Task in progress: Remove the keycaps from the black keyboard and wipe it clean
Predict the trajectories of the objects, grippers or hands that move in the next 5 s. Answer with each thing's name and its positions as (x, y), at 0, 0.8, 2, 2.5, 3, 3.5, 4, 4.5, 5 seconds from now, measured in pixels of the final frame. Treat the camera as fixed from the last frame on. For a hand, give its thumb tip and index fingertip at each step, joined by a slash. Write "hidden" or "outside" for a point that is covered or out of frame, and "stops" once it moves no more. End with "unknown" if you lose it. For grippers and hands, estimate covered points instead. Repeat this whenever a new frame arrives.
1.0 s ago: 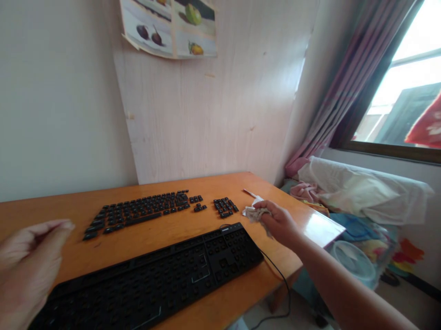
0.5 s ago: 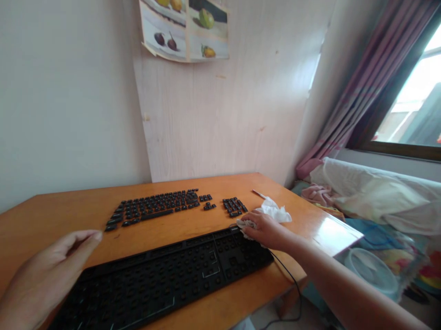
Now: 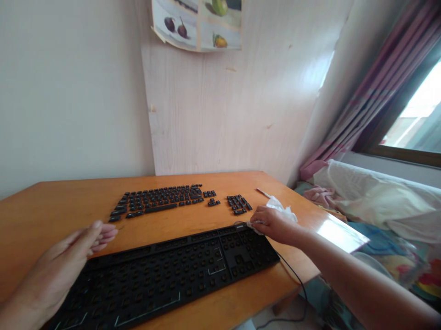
crumpled dirty wipe: (254, 226) (235, 228) (216, 231) (192, 239) (186, 238) (189, 241) (161, 249) (162, 240) (133, 254)
right hand: (254, 225)/(252, 228) (234, 228)/(232, 230) (213, 234)/(212, 237) (192, 240)/(190, 245) (184, 241)/(182, 245) (187, 244)/(185, 246) (158, 250)/(155, 257) (155, 244)/(152, 247) (132, 257)/(126, 263)

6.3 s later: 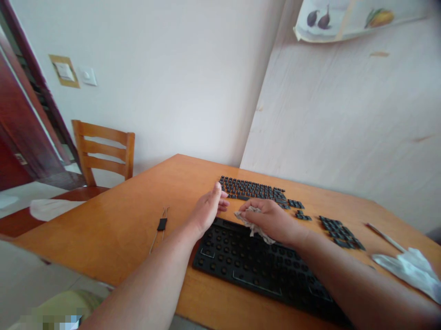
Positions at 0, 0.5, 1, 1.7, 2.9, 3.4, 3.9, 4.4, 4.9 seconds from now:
crumpled dirty wipe: (255, 225) (252, 222) (243, 213) (256, 219) (215, 229) (214, 234) (219, 235) (234, 239) (253, 244)
left hand: (218, 185)/(228, 198) (238, 197)/(236, 207) (236, 202)/(233, 203) (241, 206)/(238, 204) (215, 200)/(218, 202) (216, 197)/(220, 204) (220, 194)/(225, 204) (221, 197)/(225, 204) (222, 198)/(225, 205)
right hand: (242, 215)/(241, 218) (241, 206)/(241, 204) (235, 220)/(233, 206) (241, 203)/(241, 210) (216, 230)/(214, 233) (218, 234)/(218, 236) (231, 238)/(224, 241) (245, 243)/(237, 245) (267, 252)/(254, 251)

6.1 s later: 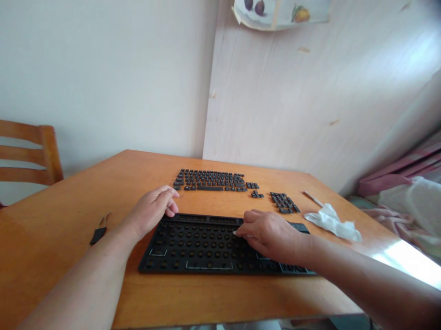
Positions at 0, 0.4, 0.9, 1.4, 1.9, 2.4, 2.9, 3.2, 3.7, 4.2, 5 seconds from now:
crumpled dirty wipe: (238, 234) (246, 232) (254, 233) (264, 235) (287, 235) (283, 229) (271, 230) (276, 246) (295, 254) (289, 235) (274, 227)
left hand: (174, 192)/(178, 199) (174, 193)/(178, 199) (175, 193)/(178, 199) (174, 193)/(177, 198) (176, 192)/(177, 199) (179, 195)/(178, 202) (189, 212)/(185, 212) (189, 212)/(184, 214) stops
right hand: (249, 237)/(237, 238) (251, 235)/(241, 236) (261, 237)/(252, 238) (272, 238)/(266, 240) (273, 221)/(267, 222) (273, 221)/(270, 223) (278, 235)/(266, 233) (285, 253)/(271, 249) (302, 262)/(287, 258) (296, 240)/(285, 239) (277, 233)/(275, 231)

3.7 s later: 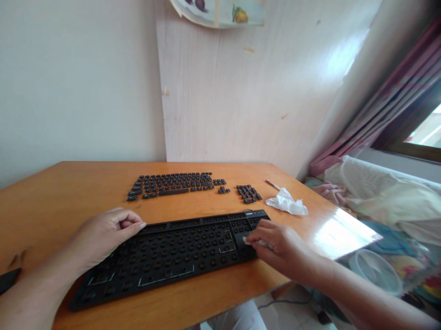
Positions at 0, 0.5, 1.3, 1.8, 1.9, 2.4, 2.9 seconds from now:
crumpled dirty wipe: (254, 242) (250, 225) (237, 221) (245, 222) (248, 222) (239, 222) (248, 223)
right hand: (260, 248)/(247, 247) (255, 229)/(247, 229) (239, 225)/(239, 223) (248, 223)/(247, 226) (251, 224)/(250, 226) (245, 223)/(239, 225) (254, 226)/(248, 229)

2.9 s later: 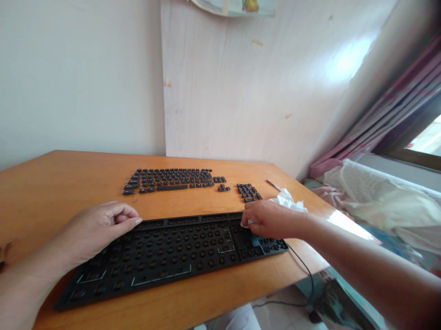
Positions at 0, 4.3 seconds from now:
crumpled dirty wipe: (248, 223) (280, 240)
right hand: (254, 226)/(247, 229) (287, 243)/(279, 245)

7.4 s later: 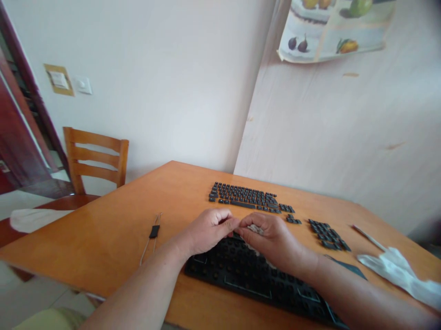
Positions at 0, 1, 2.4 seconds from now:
crumpled dirty wipe: (252, 233) (209, 238) (223, 240)
left hand: (239, 218)/(234, 233) (212, 195)/(212, 210) (213, 195)/(214, 209)
right hand: (242, 230)/(239, 235) (212, 240)/(209, 242) (225, 242)/(220, 247)

